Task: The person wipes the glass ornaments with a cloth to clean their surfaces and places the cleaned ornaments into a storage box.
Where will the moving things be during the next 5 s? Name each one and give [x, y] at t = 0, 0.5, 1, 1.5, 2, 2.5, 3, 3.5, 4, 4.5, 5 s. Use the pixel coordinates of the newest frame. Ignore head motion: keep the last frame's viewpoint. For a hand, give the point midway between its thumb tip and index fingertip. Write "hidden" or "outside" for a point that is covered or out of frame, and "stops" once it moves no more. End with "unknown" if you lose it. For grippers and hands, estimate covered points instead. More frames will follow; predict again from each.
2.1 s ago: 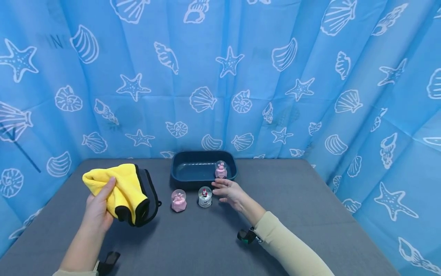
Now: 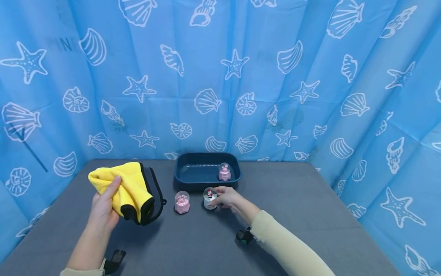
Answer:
yellow cloth with black trim: [129, 191] [134, 189] [145, 188] [156, 186] [170, 186] [179, 186] [191, 191] [196, 194] [193, 194] [192, 194] [200, 194]
snow globe with white base: [210, 199] [215, 192] [215, 184] [214, 180] [209, 182] [204, 183] [206, 184] [206, 182] [203, 184] [205, 185] [210, 181]
left hand: [121, 175] [125, 173] [138, 171] [150, 170] [165, 170] [177, 169] [195, 175] [201, 178] [194, 175] [190, 173] [203, 177]
right hand: [214, 199] [218, 190] [218, 181] [217, 176] [212, 181] [209, 181] [207, 181] [206, 178] [203, 181] [207, 184] [214, 175]

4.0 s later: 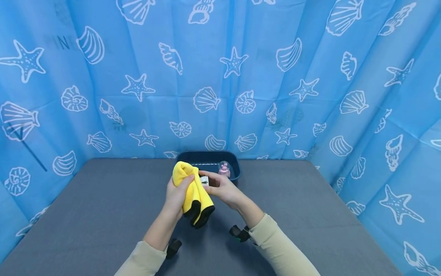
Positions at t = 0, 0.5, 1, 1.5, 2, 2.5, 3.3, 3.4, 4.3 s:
yellow cloth with black trim: [193, 193] [192, 193] [200, 192] [196, 195] [200, 193] [198, 192] [203, 186] [205, 184] [198, 185]
snow globe with white base: [203, 182] [205, 183] [210, 180] [211, 183] [211, 182] [210, 183] [216, 177] [218, 175] [209, 181]
right hand: [203, 179] [207, 182] [213, 174] [214, 178] [212, 181] [212, 183] [217, 174] [218, 173] [211, 180]

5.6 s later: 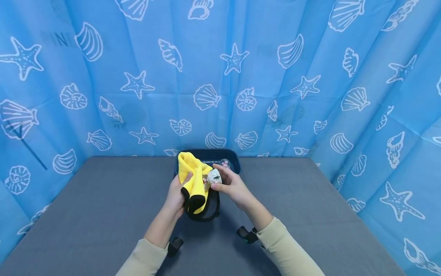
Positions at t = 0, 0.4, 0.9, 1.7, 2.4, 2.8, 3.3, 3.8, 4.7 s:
yellow cloth with black trim: [196, 184] [198, 182] [199, 187] [206, 185] [201, 187] [208, 187] [205, 189] [195, 181] [200, 183]
snow globe with white base: [212, 178] [213, 176] [212, 181] [220, 176] [219, 174] [218, 173] [219, 175] [224, 177] [216, 176]
left hand: [196, 172] [198, 170] [203, 174] [210, 174] [202, 176] [209, 175] [206, 177] [193, 170] [202, 173]
right hand: [215, 174] [215, 174] [213, 181] [219, 175] [225, 170] [224, 170] [224, 171] [229, 167] [221, 174]

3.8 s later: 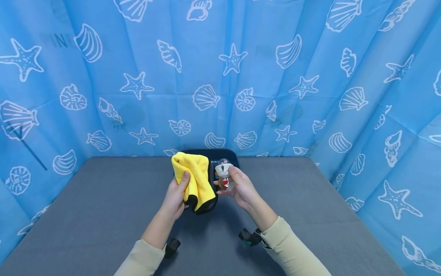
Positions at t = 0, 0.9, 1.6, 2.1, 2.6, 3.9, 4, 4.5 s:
yellow cloth with black trim: [195, 180] [200, 183] [205, 189] stops
snow globe with white base: [223, 176] [216, 176] [220, 185] stops
left hand: [193, 170] [202, 172] [209, 177] [204, 174] [209, 177] [206, 179] [204, 177] [209, 177]
right hand: [228, 166] [220, 174] [219, 179] [219, 178] [215, 183] [217, 185] stops

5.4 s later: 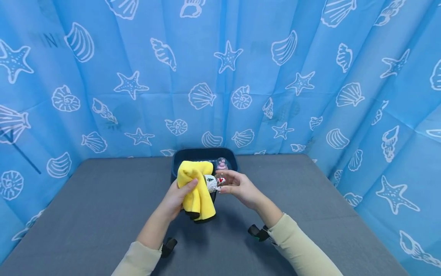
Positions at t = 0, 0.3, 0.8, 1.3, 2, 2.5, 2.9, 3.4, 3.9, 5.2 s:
yellow cloth with black trim: [196, 189] [199, 193] [195, 190] [199, 191] [196, 188] [201, 184] [195, 187] [199, 185] [195, 188] [172, 188]
snow globe with white base: [215, 182] [214, 185] [212, 184] [215, 181] [216, 176] [215, 177] [215, 175] [214, 177] [216, 174] [216, 164]
left hand: [202, 177] [208, 179] [200, 176] [207, 176] [201, 174] [205, 176] [200, 176] [205, 175] [200, 175] [173, 173]
right hand: [222, 180] [219, 181] [218, 180] [220, 178] [224, 174] [218, 177] [222, 174] [220, 175] [225, 170] [221, 155]

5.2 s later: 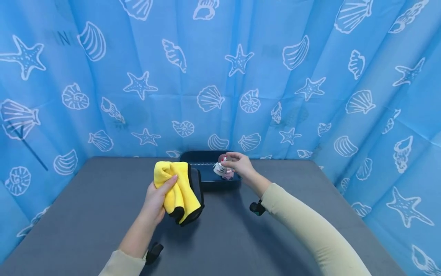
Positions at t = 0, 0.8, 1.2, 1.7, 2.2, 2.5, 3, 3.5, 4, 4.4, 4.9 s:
yellow cloth with black trim: [178, 191] [162, 188] [160, 188] [157, 189] [150, 189] [146, 191] [141, 191] [138, 191] [137, 190] [136, 188] [134, 188]
snow globe with white base: [223, 167] [212, 168] stops
left hand: [180, 175] [161, 172] [158, 172] [154, 173] [147, 173] [141, 175] [137, 174] [133, 173] [132, 172] stops
right hand: [228, 158] [215, 164] [214, 167] [216, 162] [223, 155] [228, 159] [233, 162] [244, 158] [224, 171] [208, 183] [195, 191]

